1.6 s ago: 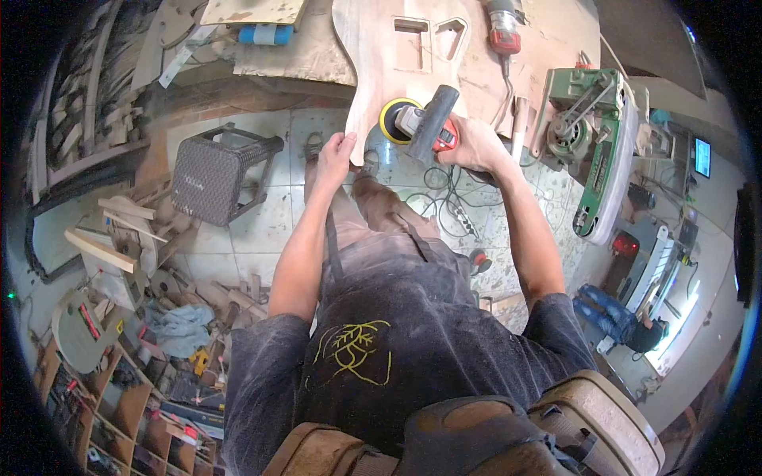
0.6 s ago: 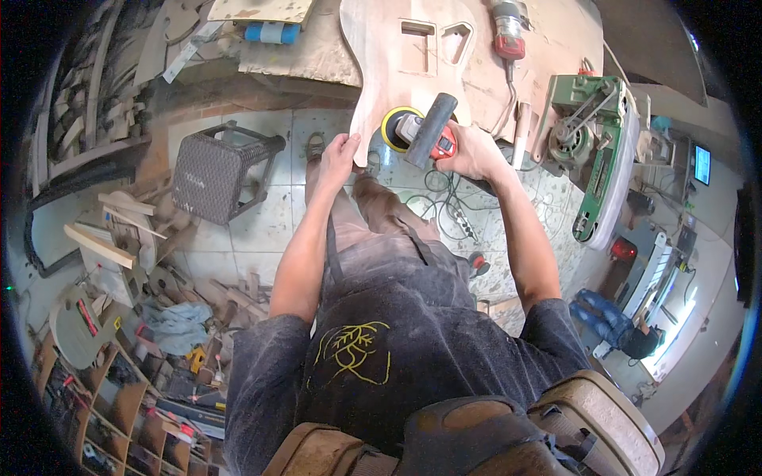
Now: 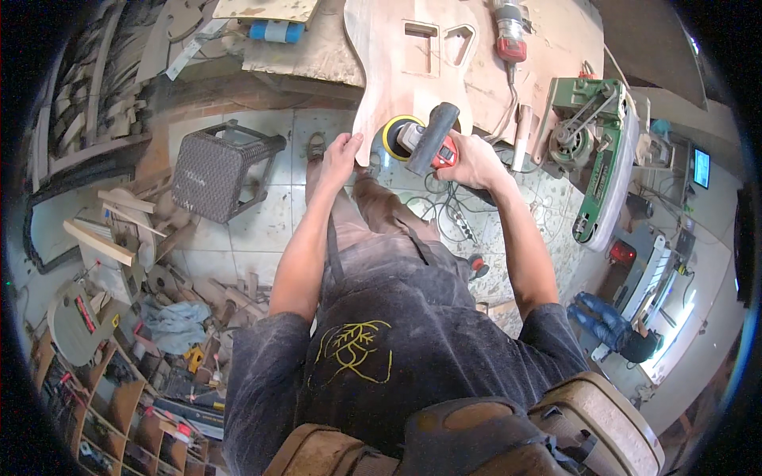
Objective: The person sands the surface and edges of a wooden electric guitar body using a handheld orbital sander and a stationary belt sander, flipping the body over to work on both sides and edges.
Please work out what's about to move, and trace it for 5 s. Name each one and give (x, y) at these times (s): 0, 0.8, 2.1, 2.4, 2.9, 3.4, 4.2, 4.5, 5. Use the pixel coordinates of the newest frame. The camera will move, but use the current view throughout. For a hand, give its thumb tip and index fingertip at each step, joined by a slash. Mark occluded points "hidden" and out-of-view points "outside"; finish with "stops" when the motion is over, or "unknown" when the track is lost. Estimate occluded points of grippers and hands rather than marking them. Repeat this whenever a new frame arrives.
red handheld orbital sander with yellow pad: (430, 142) (423, 139) (425, 139) (431, 148) (440, 171) (441, 158) (427, 134) (446, 149) (434, 137)
right hand: (441, 173)/(449, 147) (436, 170)/(443, 143) (434, 171)/(443, 145) (440, 181)/(448, 151) (452, 198)/(459, 172) (452, 186)/(459, 160) (441, 165)/(449, 140) (457, 179)/(461, 150) (451, 164)/(456, 137)

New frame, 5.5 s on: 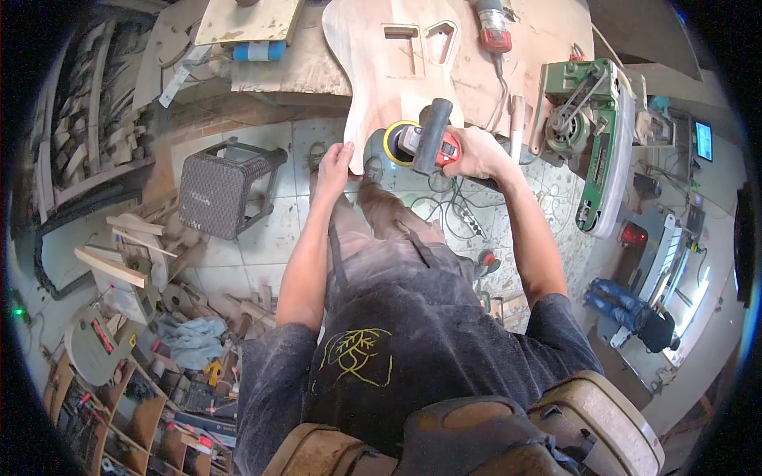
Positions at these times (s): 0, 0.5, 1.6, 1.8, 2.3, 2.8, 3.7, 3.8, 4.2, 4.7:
wooden electric guitar body: (391, 64) (391, 64) (407, 43) (419, 21) (409, 36) (394, 65) stops
red handheld orbital sander with yellow pad: (429, 143) (436, 150) (488, 198) (491, 192) (482, 186) (449, 153) (433, 150) (436, 151) (437, 144) (441, 149)
left hand: (349, 145)/(350, 149) (349, 143)/(352, 151) (335, 87)/(344, 85) (326, 41)/(341, 52) (327, 76)/(340, 76) (347, 139)/(345, 119) stops
right hand: (447, 169)/(449, 140) (454, 177)/(453, 147) (479, 223)/(483, 205) (477, 214)/(484, 202) (467, 212)/(480, 196) (439, 179)/(457, 158) (426, 179)/(447, 156) (427, 178)/(449, 156) (429, 171)/(449, 150) (430, 175)/(452, 158)

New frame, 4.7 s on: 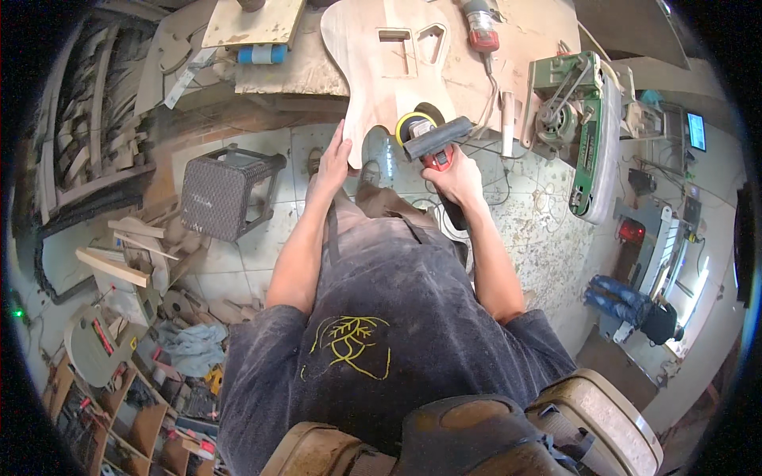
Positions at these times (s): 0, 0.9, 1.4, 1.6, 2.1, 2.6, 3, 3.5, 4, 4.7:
wooden electric guitar body: (387, 68) (382, 64) (382, 67) (382, 66) (384, 66) (386, 66) (385, 63) (386, 63) (393, 26) (405, 17)
red handheld orbital sander with yellow pad: (433, 144) (424, 161) (404, 159) (419, 183) (413, 184) (418, 175) (419, 145) (427, 148) (456, 230) (458, 217)
left hand: (346, 141)/(341, 123) (346, 146)/(347, 148) (345, 147)/(344, 152) (345, 147)/(344, 151) (347, 146)/(346, 151) (347, 146)/(346, 153) (347, 145)/(344, 153) (344, 146)/(343, 152) (318, 60)/(334, 85) (320, 20)/(337, 49)
right hand: (424, 169)/(445, 153) (402, 181)/(426, 180) (386, 176)/(408, 179) (396, 189)/(417, 195) (391, 193)/(414, 197) (401, 190)/(421, 192) (409, 173)/(428, 170) (426, 178)/(442, 164) (437, 242)/(446, 236) (437, 225)/(447, 224)

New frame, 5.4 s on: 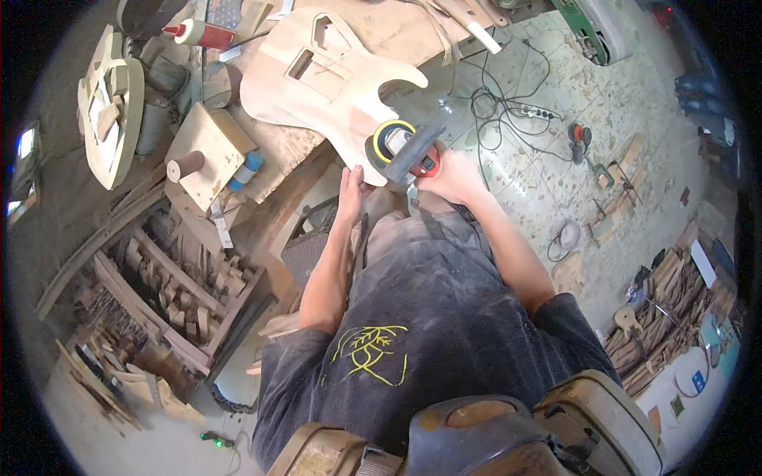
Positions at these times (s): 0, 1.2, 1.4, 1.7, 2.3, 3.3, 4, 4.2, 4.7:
wooden electric guitar body: (324, 86) (323, 86) (323, 85) (324, 84) (325, 84) (319, 85) (268, 76) (260, 70) (251, 70)
red handheld orbital sander with yellow pad: (413, 152) (403, 128) (411, 124) (413, 123) (426, 123) (490, 132) (503, 116) stops
left hand: (356, 165)/(364, 164) (360, 166)/(366, 165) (360, 166)/(367, 166) (360, 165)/(367, 167) (362, 166)/(369, 166) (353, 167)/(362, 164) (238, 164)/(262, 141) (218, 158)/(244, 138) (193, 151)/(223, 132)
right hand: (421, 179)/(435, 154) (417, 154)/(428, 130) (422, 151)/(433, 127) (425, 149)/(436, 123) (437, 147)/(446, 123) (491, 159)/(491, 135) (500, 131)/(497, 122) (497, 128)/(494, 117) (493, 131)/(490, 117)

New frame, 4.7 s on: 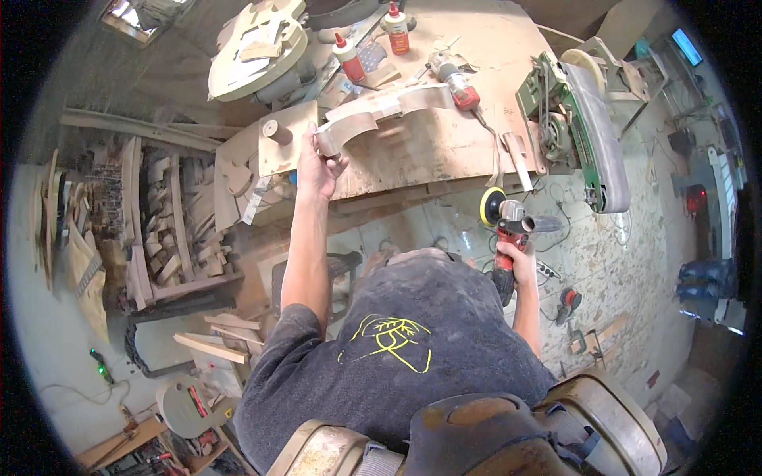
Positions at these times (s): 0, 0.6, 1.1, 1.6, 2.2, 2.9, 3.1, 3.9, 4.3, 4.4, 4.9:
wooden electric guitar body: (379, 107) (367, 97) (372, 93) (371, 96) (389, 147) (370, 106) (365, 98) (341, 100) (346, 117) (348, 124) (348, 134)
red handheld orbital sander with yellow pad: (510, 233) (509, 233) (515, 238) (515, 243) (513, 257) (470, 286) (468, 282) (471, 180) (442, 126) (439, 121) (437, 113)
left hand: (309, 123)/(332, 131) (296, 99)/(318, 111) (294, 97)/(313, 108) (294, 103)/(314, 111) (373, 211)/(377, 216) (329, 133)/(335, 157) (326, 127)/(328, 153) (303, 146)/(337, 165) (304, 184)/(348, 196) (303, 193)/(352, 206) (310, 211)/(365, 228)
right hand: (501, 244)/(503, 235) (507, 241)/(506, 236) (533, 245)/(512, 237) (531, 251)/(511, 243) (520, 264)/(508, 262) (472, 294)/(467, 286) (469, 290)/(467, 280) (457, 193)/(469, 188) (433, 138)/(446, 136) (427, 130)/(439, 129) (424, 119)/(437, 118)

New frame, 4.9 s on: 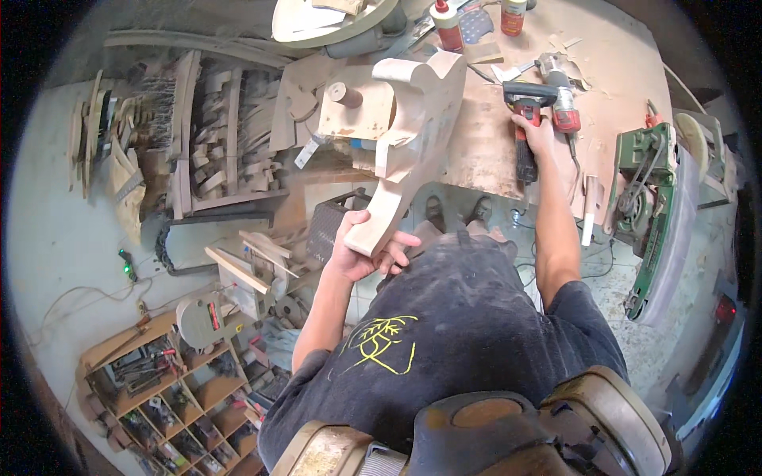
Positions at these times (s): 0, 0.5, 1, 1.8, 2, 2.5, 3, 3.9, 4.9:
wooden electric guitar body: (419, 131) (422, 138) (488, 160) (428, 211) (441, 206) (410, 200) (454, 171) (484, 199) (618, 354)
left hand: (357, 210)/(409, 238) (374, 213)/(423, 242) (457, 229)/(468, 262) (420, 219)/(433, 232) (425, 224)/(434, 232) (480, 264)/(480, 263) (525, 261)/(520, 263) (563, 255)/(568, 254) (511, 315)/(548, 246)
right hand: (511, 117)/(525, 118) (504, 144)/(517, 137) (474, 224)/(471, 206) (430, 332)/(463, 297) (463, 346)/(504, 329) (543, 385)/(545, 375) (521, 400)/(516, 395) (556, 394)/(562, 393) (632, 401)/(654, 393)

